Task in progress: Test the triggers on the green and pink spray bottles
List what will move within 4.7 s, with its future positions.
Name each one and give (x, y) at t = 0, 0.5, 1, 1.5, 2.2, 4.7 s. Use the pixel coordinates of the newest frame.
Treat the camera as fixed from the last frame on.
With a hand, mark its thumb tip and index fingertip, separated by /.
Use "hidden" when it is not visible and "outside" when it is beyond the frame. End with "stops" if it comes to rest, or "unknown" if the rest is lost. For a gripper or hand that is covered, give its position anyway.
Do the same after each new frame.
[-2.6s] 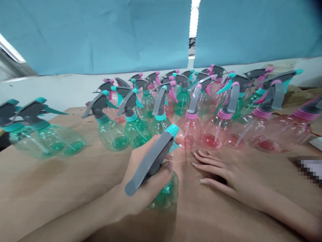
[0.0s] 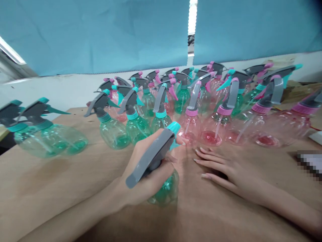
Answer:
left hand: (170, 160)/(175, 154) (165, 163)/(174, 156) (166, 160)/(168, 156) (168, 162)/(163, 156) (168, 162)/(174, 145) (169, 162)/(186, 137)

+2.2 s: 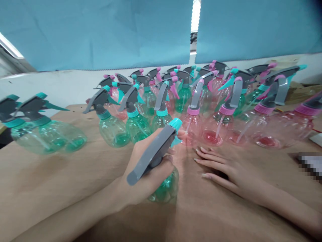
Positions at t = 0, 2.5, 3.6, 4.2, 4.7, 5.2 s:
left hand: (168, 161)/(175, 144) (170, 161)/(188, 136) (170, 159)/(176, 149) (170, 164)/(179, 157) (181, 157)/(182, 128) (188, 172)/(173, 126)
right hand: (206, 178)/(194, 160) (205, 177)/(194, 158) (205, 178)/(194, 158) (205, 177)/(194, 159) (204, 177)/(193, 159) (198, 187)/(187, 158)

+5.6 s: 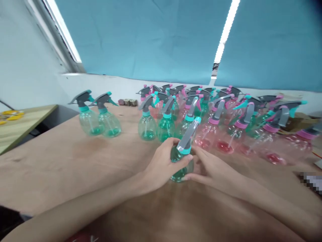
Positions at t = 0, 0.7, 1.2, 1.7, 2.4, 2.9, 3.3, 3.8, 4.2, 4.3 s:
green spray bottle with grey head: (181, 161) (124, 135) (128, 129) (128, 126) (127, 125) (127, 120) stops
green spray bottle with grey head: (147, 124) (147, 124) (146, 126) (146, 126) (146, 127) (154, 156) (206, 180) (223, 174) (222, 167) (221, 167)
left hand: (192, 155)/(185, 144) (123, 126)/(121, 124) (128, 121)/(126, 118) (129, 118)/(127, 117) (124, 123)/(118, 114) (160, 157)/(154, 131) (232, 161)/(225, 146) (234, 155)/(243, 141) (230, 150)/(243, 137) (230, 150)/(242, 137)
right hand: (185, 176)/(182, 149) (144, 134)/(151, 116) (139, 126)/(149, 113) (140, 122)/(151, 110) (139, 124)/(150, 112) (153, 156)/(155, 147) (201, 183)/(203, 175) (229, 180)/(219, 162) (223, 177)/(215, 158) (223, 177)/(215, 157)

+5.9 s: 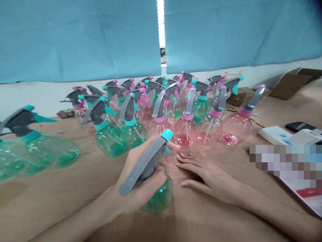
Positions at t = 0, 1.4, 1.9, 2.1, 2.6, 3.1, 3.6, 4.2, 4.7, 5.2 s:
left hand: (166, 173)/(182, 153) (165, 163)/(175, 141) unknown

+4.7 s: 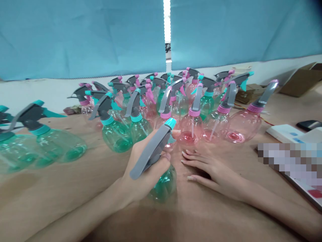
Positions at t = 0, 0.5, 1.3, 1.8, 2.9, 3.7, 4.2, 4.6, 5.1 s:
left hand: (169, 156)/(175, 147) (169, 159)/(176, 143) (168, 159)/(179, 138) unknown

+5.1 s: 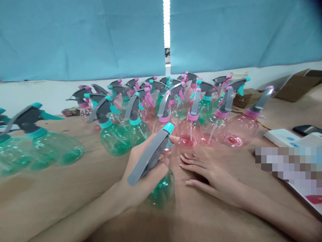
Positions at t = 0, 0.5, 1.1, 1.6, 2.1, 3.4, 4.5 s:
left hand: (168, 160)/(178, 142) (167, 160)/(177, 141) (164, 164)/(167, 155) (164, 166)/(171, 163) (166, 160)/(176, 142) stops

